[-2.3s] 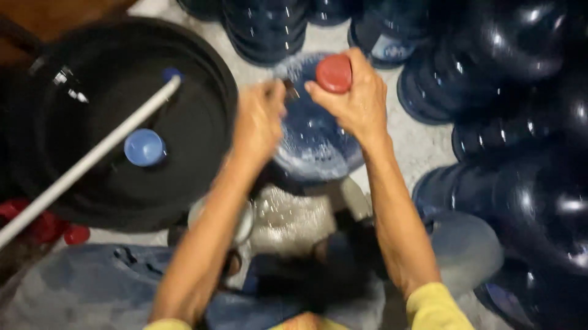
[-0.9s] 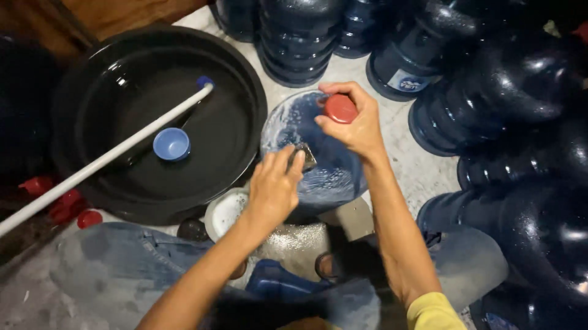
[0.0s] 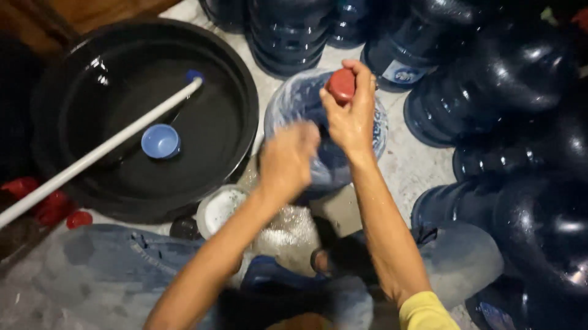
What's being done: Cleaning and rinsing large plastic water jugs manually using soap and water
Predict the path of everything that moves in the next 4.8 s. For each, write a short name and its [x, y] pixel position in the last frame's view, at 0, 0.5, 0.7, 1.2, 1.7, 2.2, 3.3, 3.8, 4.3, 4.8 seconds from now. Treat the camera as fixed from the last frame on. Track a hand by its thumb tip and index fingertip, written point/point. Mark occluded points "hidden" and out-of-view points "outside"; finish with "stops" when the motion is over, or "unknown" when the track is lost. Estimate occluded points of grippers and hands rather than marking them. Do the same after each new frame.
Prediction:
blue water jug with red cap: [325, 130] [317, 133] [316, 128] [301, 126] [306, 124] [349, 132] [360, 127] [353, 123] [343, 118] [341, 142]
dark scrubbing sponge: [308, 138] [317, 149] [298, 125] [278, 115] [315, 138] [237, 196] [349, 171] [334, 153] [335, 176] [315, 146]
left hand: [302, 140]/[305, 131] [301, 156]/[310, 140] [296, 150]/[297, 122] [285, 146]/[285, 116] [313, 159]/[317, 139] [241, 196]/[237, 197] [346, 172]/[345, 154] [335, 156]/[332, 140] [334, 189]/[334, 172] [322, 157]/[318, 138]
right hand: [322, 91]/[344, 63] [320, 97]/[328, 69] [311, 80]/[328, 68] [303, 92]/[327, 61] [304, 88]/[332, 66] [452, 89]/[466, 89] [463, 93]/[469, 102] [460, 88]/[467, 95] [440, 89]/[453, 92] [438, 103]/[447, 104]

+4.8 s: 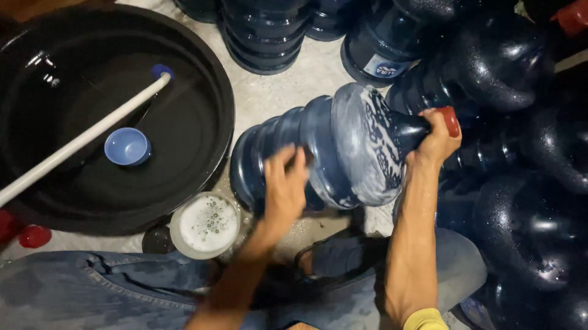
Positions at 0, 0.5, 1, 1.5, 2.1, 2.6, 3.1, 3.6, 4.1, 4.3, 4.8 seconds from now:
blue water jug with red cap: [326, 149] [328, 159] [326, 167] [325, 148] [319, 153] [321, 134] [324, 125] [318, 147] [325, 153] [322, 156] [324, 148]
dark scrubbing sponge: [300, 158] [300, 106] [293, 124] [302, 141] [305, 106] [300, 101] [300, 106] [285, 97] [291, 133] [285, 130] [284, 110]
left hand: [307, 169]/[303, 149] [298, 123]/[298, 104] [294, 135]/[294, 116] [316, 157]/[304, 134] [306, 118]/[303, 103] [324, 129]/[295, 100] [325, 135]/[294, 106] [288, 116]/[288, 100] [305, 151]/[292, 123] [297, 144]/[288, 120] [298, 132]/[275, 107]
right hand: [427, 111]/[436, 111] [427, 131]/[440, 107] [425, 136]/[432, 111] [427, 120]/[437, 106] [419, 128]/[431, 115] [425, 102]/[435, 103] [416, 91]/[427, 93] [420, 115]/[434, 104] [435, 123]/[444, 114] [432, 127]/[440, 116] [429, 114]/[440, 108]

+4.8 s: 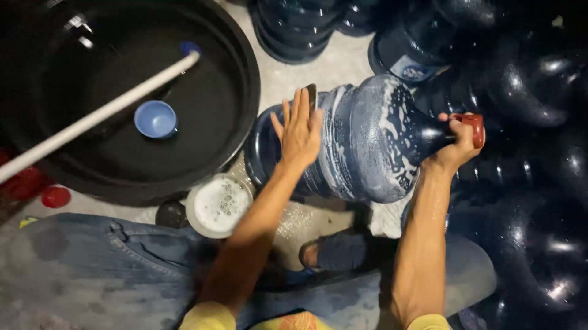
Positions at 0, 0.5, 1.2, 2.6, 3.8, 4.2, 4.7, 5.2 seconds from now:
blue water jug with red cap: [342, 142] [343, 129] [352, 129] [349, 138] [357, 130] [360, 123] [350, 125] [338, 143]
dark scrubbing sponge: [310, 99] [297, 125] [323, 157] [317, 102] [350, 151] [327, 109] [312, 156] [319, 93]
left hand: [321, 123]/[300, 95] [305, 148]/[294, 117] [339, 164]/[319, 136] [331, 124]/[326, 97] [352, 166]/[335, 134] [336, 128]/[325, 99] [324, 166]/[304, 142] [318, 110]/[313, 89]
right hand: [455, 119]/[466, 115] [437, 131]/[455, 110] [458, 112]/[469, 120] [457, 122]/[467, 132] [463, 121]/[472, 131] [460, 118]/[470, 129] [444, 116]/[468, 124] [455, 125]/[462, 128]

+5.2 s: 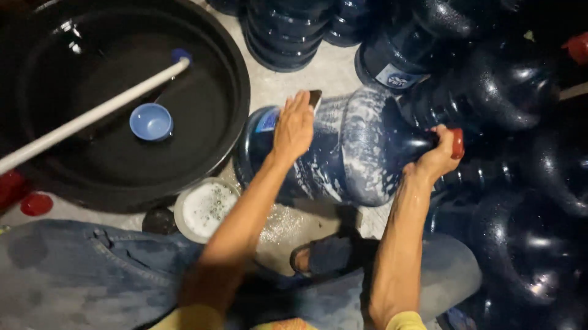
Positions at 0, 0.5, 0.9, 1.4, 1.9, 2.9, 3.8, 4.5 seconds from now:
blue water jug with red cap: [331, 149] [336, 148] [335, 154] [340, 161] [335, 179] [337, 163] [335, 149] [345, 160]
dark scrubbing sponge: [312, 101] [327, 112] [348, 151] [226, 194] [225, 200] [317, 151] [304, 125] [279, 156]
left hand: [312, 117]/[307, 98] [335, 141]/[330, 116] [357, 169]/[351, 142] [232, 193]/[227, 200] [228, 204]/[222, 203] [303, 161]/[312, 144] [307, 150]/[303, 131] [282, 175]/[278, 152]
right hand: [441, 131]/[448, 134] [438, 133]/[449, 139] [445, 140]/[453, 148] [444, 151]/[442, 157] [432, 156]/[430, 158] [448, 147]/[447, 148] [445, 151]/[449, 156] [416, 160]/[418, 168]

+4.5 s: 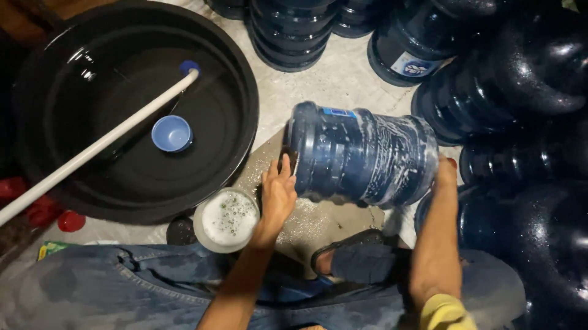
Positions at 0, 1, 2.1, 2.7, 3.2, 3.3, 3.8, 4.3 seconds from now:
blue water jug with red cap: [360, 156] [365, 148] [367, 150] [367, 168] [368, 159] [365, 161] [364, 157] [365, 143]
dark scrubbing sponge: [288, 160] [306, 106] [289, 156] [304, 121] [310, 147] [308, 141] [294, 128] [296, 109]
left hand: [292, 180]/[286, 157] [298, 128]/[306, 108] [289, 164]/[291, 148] [302, 135]/[309, 120] [307, 160]/[314, 140] [304, 143]/[306, 131] [296, 138]/[296, 122] [296, 134]/[289, 112]
right hand: [437, 151]/[440, 159] [327, 140]/[323, 126] [331, 136]/[324, 119] [324, 180]/[321, 158] [327, 170]/[323, 151] [328, 169]/[322, 149] [329, 155]/[322, 132] [330, 129]/[322, 114]

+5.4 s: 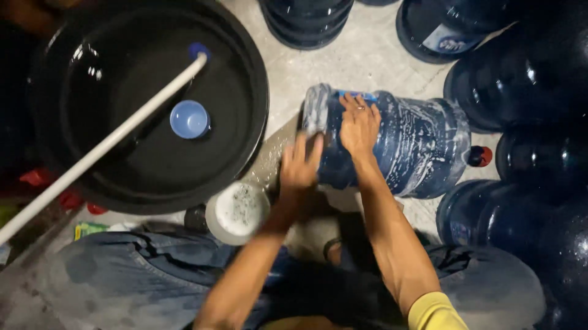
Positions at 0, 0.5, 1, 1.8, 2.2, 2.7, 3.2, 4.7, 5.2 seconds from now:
blue water jug with red cap: [386, 144] [386, 152] [386, 155] [374, 169] [368, 167] [361, 163] [363, 152] [335, 125] [353, 141]
dark scrubbing sponge: [313, 145] [317, 101] [323, 150] [294, 163] [287, 167] [303, 168] [289, 125] [303, 181] [282, 158]
left hand: [315, 156]/[322, 134] [314, 127]/[319, 106] [319, 174]/[326, 152] [294, 185]/[296, 161] [289, 186]/[289, 163] [303, 172]/[302, 159] [294, 144]/[297, 130] [307, 196]/[311, 179] [291, 179]/[287, 161]
right hand: [350, 113]/[339, 99] [349, 140]/[338, 118] [440, 135]/[445, 122] [469, 146]/[465, 149] [457, 137]/[456, 133] [348, 169]/[377, 152] [343, 164]/[369, 142] [326, 155]/[381, 151] [361, 178]/[400, 171]

